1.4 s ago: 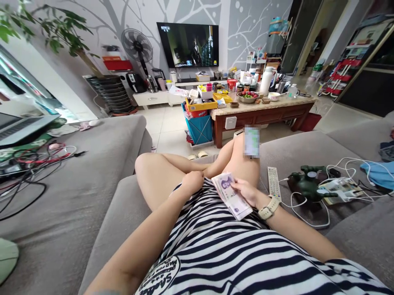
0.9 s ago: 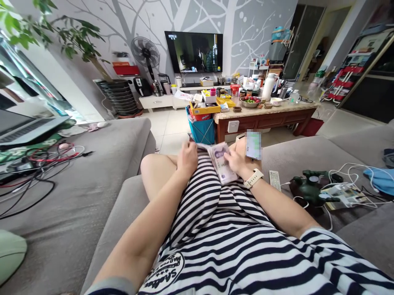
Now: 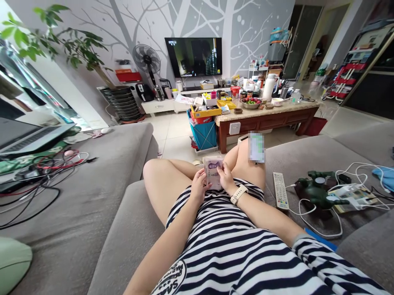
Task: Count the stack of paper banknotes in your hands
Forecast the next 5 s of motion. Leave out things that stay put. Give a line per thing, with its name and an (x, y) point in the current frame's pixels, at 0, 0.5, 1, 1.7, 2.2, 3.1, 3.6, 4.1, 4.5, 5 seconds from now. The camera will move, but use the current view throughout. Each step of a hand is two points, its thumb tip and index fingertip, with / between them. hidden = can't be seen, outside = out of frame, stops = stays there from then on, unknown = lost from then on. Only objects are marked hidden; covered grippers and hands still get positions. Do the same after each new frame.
stack of purple banknotes: (213, 173) (211, 175) (210, 176) (200, 172) (201, 172) (200, 172) (198, 169) (213, 172) (212, 173) (208, 173)
left hand: (205, 173)/(206, 169) (206, 172)/(210, 172) (206, 171)/(212, 173) (197, 170)/(204, 168) (200, 171)/(203, 168) (200, 173)/(203, 170) (196, 169)/(202, 167) (214, 174)/(216, 174) (212, 174)/(215, 174) (208, 173)/(211, 173)
right hand: (218, 167)/(216, 166) (217, 165)/(210, 168) (214, 167)/(209, 170) (209, 177)/(208, 174) (209, 179)/(208, 177) (209, 186)/(209, 182) (208, 183)/(211, 172) (218, 165)/(213, 168) (218, 165)/(214, 168) (216, 168)/(218, 171)

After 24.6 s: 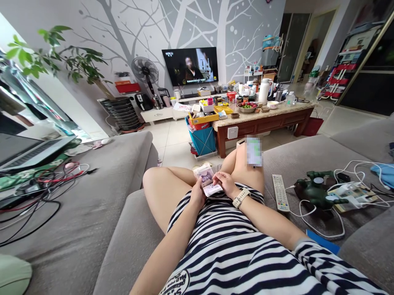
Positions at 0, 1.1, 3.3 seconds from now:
right hand: (216, 174)/(214, 179) (215, 175)/(217, 179) (260, 153)/(251, 152)

